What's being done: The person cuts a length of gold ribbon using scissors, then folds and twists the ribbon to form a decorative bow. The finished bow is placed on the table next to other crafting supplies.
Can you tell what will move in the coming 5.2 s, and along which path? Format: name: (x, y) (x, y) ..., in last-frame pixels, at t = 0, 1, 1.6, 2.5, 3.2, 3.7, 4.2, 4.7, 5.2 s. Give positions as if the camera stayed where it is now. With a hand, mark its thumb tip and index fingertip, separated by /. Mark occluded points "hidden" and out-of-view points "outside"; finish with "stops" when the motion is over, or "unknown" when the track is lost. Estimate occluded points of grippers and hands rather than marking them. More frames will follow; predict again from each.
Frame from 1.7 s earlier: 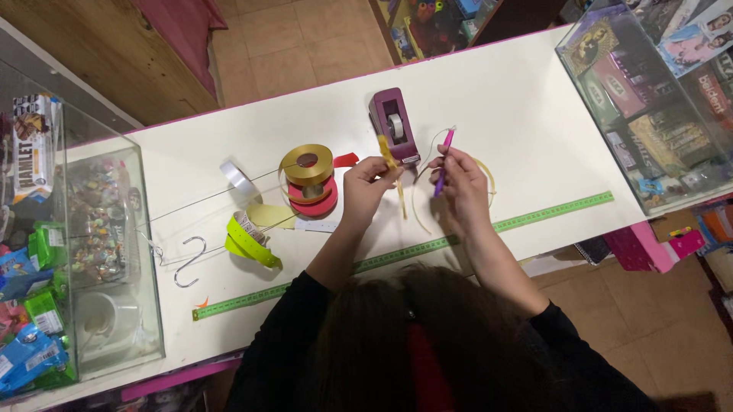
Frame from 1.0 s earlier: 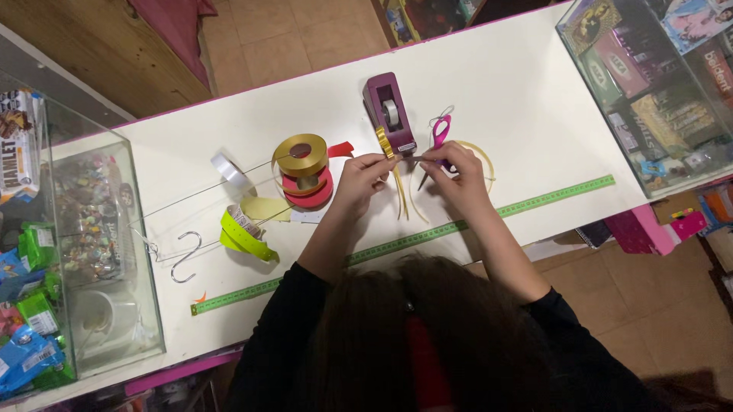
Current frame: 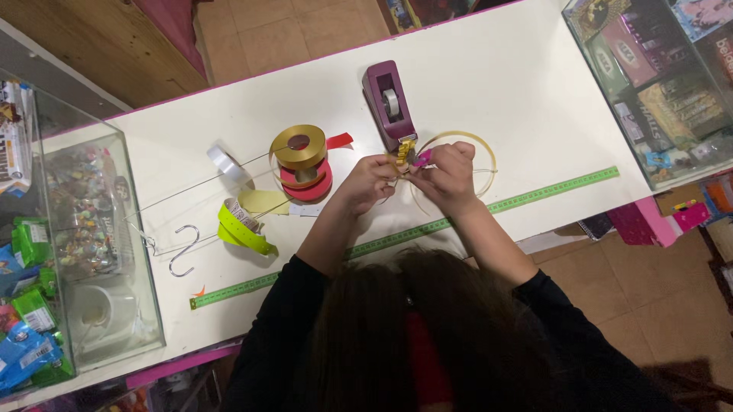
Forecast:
pink and purple scissors: (420, 162) (406, 156) (401, 155) (428, 202) (454, 132) (463, 125) (457, 124) (450, 127) (446, 133)
gold ribbon bow: (404, 153) (389, 152) (383, 151) (333, 113) (398, 112) (404, 119) (410, 123) (414, 122) (399, 112)
left hand: (406, 172)/(404, 166) (395, 171)/(388, 164) (387, 165)/(382, 159) (353, 134)/(351, 136) (403, 123)/(399, 124) (408, 129)/(403, 129) (415, 129)/(410, 132) (418, 135)/(415, 135) (408, 130)/(403, 129)
right hand: (403, 170)/(421, 177) (390, 172)/(404, 172) (389, 174)/(398, 170) (413, 218)/(423, 215) (425, 139)/(441, 141) (428, 135)/(447, 134) (414, 142)/(441, 133) (415, 140)/(437, 139) (412, 148)/(433, 148)

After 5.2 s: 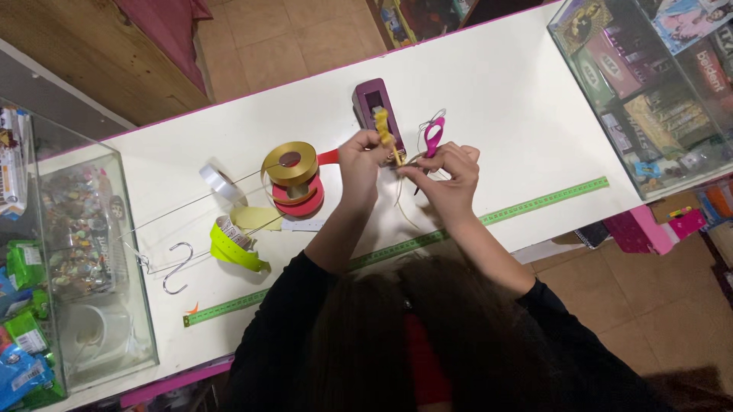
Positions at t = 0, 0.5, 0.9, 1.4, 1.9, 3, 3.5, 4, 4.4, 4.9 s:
pink and purple scissors: (429, 151) (424, 181) (423, 153) (425, 155) (424, 155) (414, 159) (406, 173) (463, 145) (464, 152) (463, 169)
gold ribbon bow: (385, 130) (326, 109) (376, 132) (388, 141) (396, 147) (375, 135) (349, 120) (361, 111) (380, 121) (400, 148)
left hand: (395, 147)/(390, 147) (339, 125)/(338, 117) (377, 135)/(376, 133) (391, 143)/(391, 141) (400, 150)/(400, 147) (385, 145)/(374, 145) (359, 131)/(355, 134) (366, 125)/(362, 122) (382, 140)/(382, 135) (400, 161)/(402, 157)
right hand: (397, 166)/(418, 165) (394, 202)/(413, 194) (398, 160)/(413, 156) (403, 159)/(415, 159) (404, 157)/(418, 161) (390, 173)/(406, 171) (388, 198)/(403, 194) (440, 153)/(459, 136) (449, 158)/(465, 138) (420, 137)/(412, 127)

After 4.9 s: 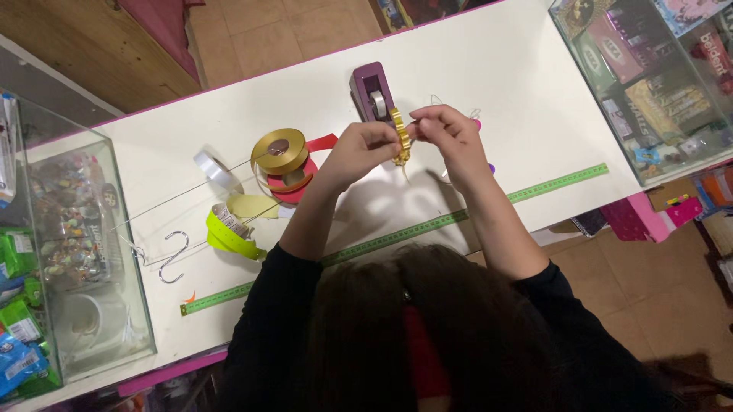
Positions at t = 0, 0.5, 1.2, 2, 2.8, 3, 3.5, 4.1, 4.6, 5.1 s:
gold ribbon bow: (401, 136) (400, 143) (444, 108) (433, 123) (479, 108) (463, 116) (439, 131) (455, 121) (455, 128) (452, 126)
left hand: (401, 149)/(403, 145) (395, 161)/(400, 159) (402, 171)/(410, 168) (428, 149)/(429, 132) (418, 201)/(422, 202) (407, 168)/(413, 168) (434, 155)/(440, 145) (434, 169)/(440, 168) (443, 170)/(455, 164) (397, 134)/(404, 124)
right hand: (421, 124)/(413, 115) (409, 146)/(414, 115) (449, 107)/(472, 106) (433, 129)/(451, 120) (482, 108)/(500, 115) (467, 115)/(484, 117) (441, 130)/(459, 128) (459, 118)/(472, 123) (459, 126)/(470, 131) (452, 129)/(465, 135)

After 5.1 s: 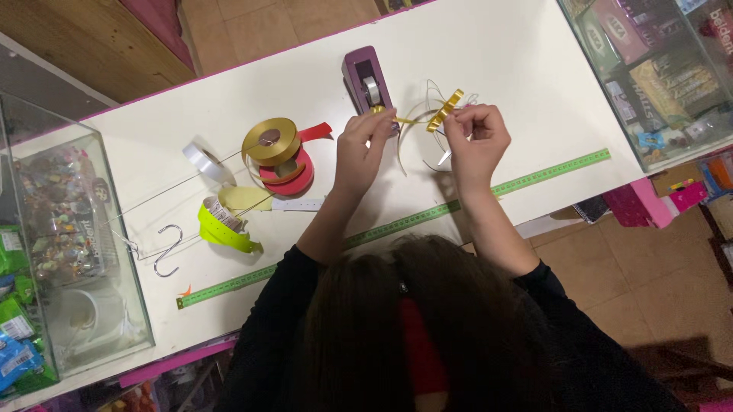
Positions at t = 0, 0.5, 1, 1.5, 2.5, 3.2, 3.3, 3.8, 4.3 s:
gold ribbon bow: (444, 111) (478, 94) (433, 126) (424, 122) (452, 109) (441, 115) (436, 117) (421, 123) (422, 123)
left hand: (387, 121)/(395, 111) (425, 180)/(426, 183) (409, 138)/(408, 130) (429, 161)/(429, 146) (422, 166)/(433, 161) (400, 144)/(411, 139) (395, 133)/(401, 126) (409, 141)/(412, 131) (409, 146)/(412, 135)
right hand: (445, 115)/(458, 121) (484, 96)/(498, 104) (436, 127)/(449, 115) (427, 120)/(440, 112) (457, 105)/(472, 107) (450, 111)/(464, 116) (443, 113)/(457, 116) (428, 120)/(441, 119) (429, 120)/(442, 120)

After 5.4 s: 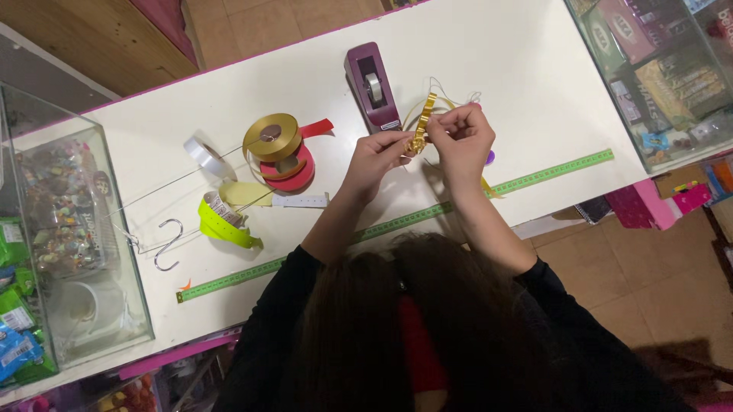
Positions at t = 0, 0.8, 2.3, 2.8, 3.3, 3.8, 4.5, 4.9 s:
pink and purple scissors: (488, 153) (488, 153) (488, 153) (488, 153) (483, 126) (521, 108) (579, 77) (579, 77)
gold ribbon bow: (423, 122) (410, 130) (490, 120) (557, 83) (601, 84) stops
long gold ribbon strip: (441, 108) (441, 108) (441, 108) (441, 108) (441, 108) (428, 104) (481, 68) (452, 91)
left hand: (409, 140)/(414, 133) (403, 139)/(410, 142) (422, 167)/(430, 155) (412, 177)/(417, 162) (411, 149)/(400, 148) (346, 144)/(356, 134) (372, 110)/(352, 71) (417, 92)/(430, 54)
right hand: (432, 118)/(445, 120) (424, 121)/(433, 118) (473, 130)/(486, 124) (533, 102)/(547, 81) (456, 148)/(456, 121) (488, 123)/(488, 107) (497, 105)/(505, 87) (430, 130)/(436, 89)

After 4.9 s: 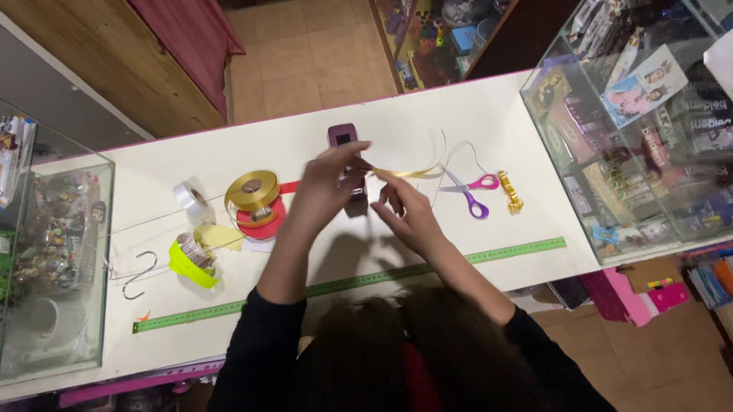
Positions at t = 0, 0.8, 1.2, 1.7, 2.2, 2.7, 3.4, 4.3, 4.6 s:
long gold ribbon strip: (401, 174) (419, 195) (402, 187) (412, 162) (417, 168) (412, 183) (415, 158) (416, 171) (422, 184)
left hand: (360, 174)/(369, 145) (401, 224)/(404, 211) (408, 202)/(407, 189) (413, 166)/(415, 158) (414, 168)/(418, 162) (420, 171)/(421, 164) (416, 164)/(415, 165) (416, 171)/(418, 171) (418, 178)/(419, 172)
right hand: (372, 206)/(378, 173) (486, 121)/(489, 122) (437, 141)/(448, 137) (431, 151)/(427, 152) (422, 164)/(424, 157) (419, 156)/(424, 146) (417, 164)/(423, 150) (426, 160)/(447, 154) (420, 160)/(444, 170)

